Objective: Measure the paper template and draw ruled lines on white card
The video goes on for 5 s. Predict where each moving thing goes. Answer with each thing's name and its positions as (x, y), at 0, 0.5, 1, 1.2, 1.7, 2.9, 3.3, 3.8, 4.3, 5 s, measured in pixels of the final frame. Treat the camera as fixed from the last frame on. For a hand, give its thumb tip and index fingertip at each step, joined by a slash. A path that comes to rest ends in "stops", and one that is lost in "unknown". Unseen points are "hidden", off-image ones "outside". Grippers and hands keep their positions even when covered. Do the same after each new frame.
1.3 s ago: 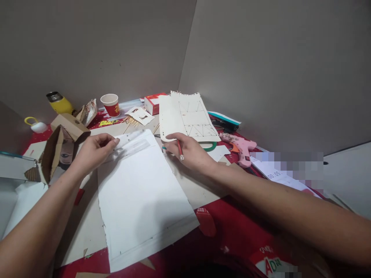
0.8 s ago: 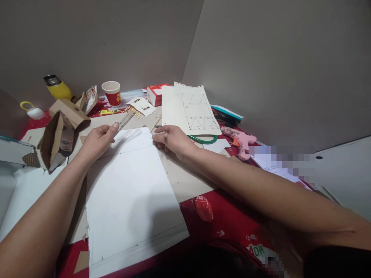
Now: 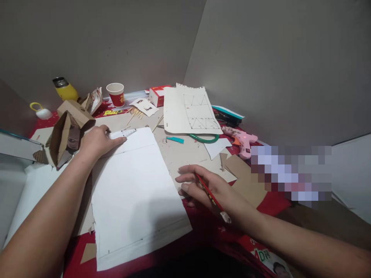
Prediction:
white card sheet: (138, 195) (154, 143) (170, 137) (152, 174) (135, 176) (142, 174) stops
clear plastic ruler: (116, 135) (94, 125) (53, 106) (65, 104) (121, 150) (123, 157) stops
red pencil: (210, 195) (309, 233) (305, 140) (243, 116) (165, 119) (164, 111) (164, 112) (173, 104) (190, 99) (190, 105)
right hand: (179, 183)/(179, 174) (246, 180)/(225, 153) (227, 134)/(215, 123) (201, 133)/(193, 125) (151, 123)/(145, 122) (147, 95)/(142, 94) (151, 103)/(147, 101) (160, 94)/(155, 94) (168, 84)/(159, 93) (162, 104)/(162, 105)

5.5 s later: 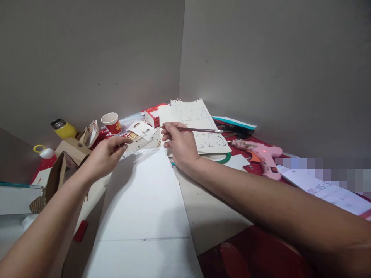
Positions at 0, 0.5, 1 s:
red pencil: (194, 130) (181, 134) (183, 137)
left hand: (129, 147)/(132, 145) (144, 144)/(146, 147) (125, 148)/(125, 145)
right hand: (165, 125)/(166, 127) (157, 136)/(156, 133) (159, 134)/(157, 132)

